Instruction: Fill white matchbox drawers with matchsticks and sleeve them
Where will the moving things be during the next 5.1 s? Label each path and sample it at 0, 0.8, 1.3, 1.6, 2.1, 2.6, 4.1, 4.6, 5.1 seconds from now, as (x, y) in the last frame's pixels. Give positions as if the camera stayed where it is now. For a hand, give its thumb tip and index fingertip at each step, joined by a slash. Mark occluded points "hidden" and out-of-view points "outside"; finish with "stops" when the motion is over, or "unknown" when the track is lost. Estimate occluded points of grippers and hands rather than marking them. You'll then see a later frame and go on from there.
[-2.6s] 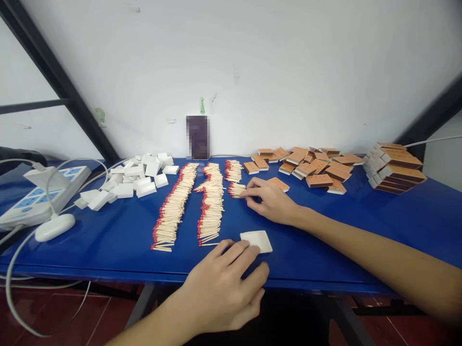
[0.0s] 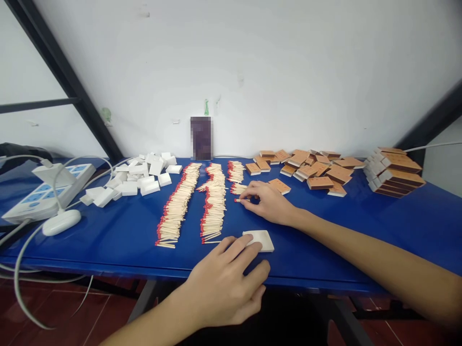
right hand: (241, 200)/(240, 202) (244, 195)/(239, 200) (244, 194)/(237, 196) (243, 195)/(238, 196) (244, 194)/(240, 197) (245, 194)/(241, 198) (250, 192)/(237, 198) (250, 193)/(240, 199) (242, 198)/(240, 202)

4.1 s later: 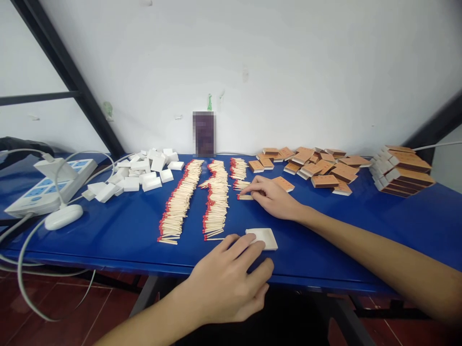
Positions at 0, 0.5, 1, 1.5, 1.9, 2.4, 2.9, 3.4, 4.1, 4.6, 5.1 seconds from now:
right hand: (253, 190)/(240, 196) (252, 191)/(242, 196) (244, 196)/(242, 199) (245, 196)/(243, 200) (247, 195)/(241, 192) (249, 191)/(243, 192) (249, 190)/(243, 194) (250, 190)/(241, 192) (250, 192)/(242, 192) (248, 193)/(241, 193) (246, 195)/(241, 197)

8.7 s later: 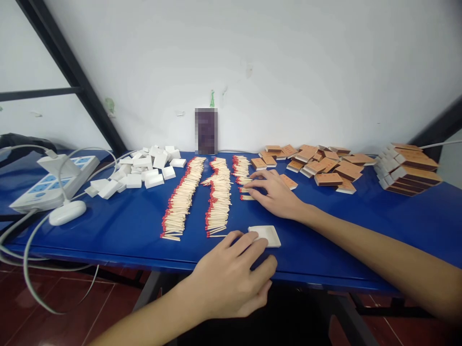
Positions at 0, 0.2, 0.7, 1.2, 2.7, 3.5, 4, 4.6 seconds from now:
left hand: (269, 280)/(271, 262) (269, 280)/(271, 262) (269, 280)/(271, 262) (268, 291)/(277, 275) (265, 302)/(258, 293) stops

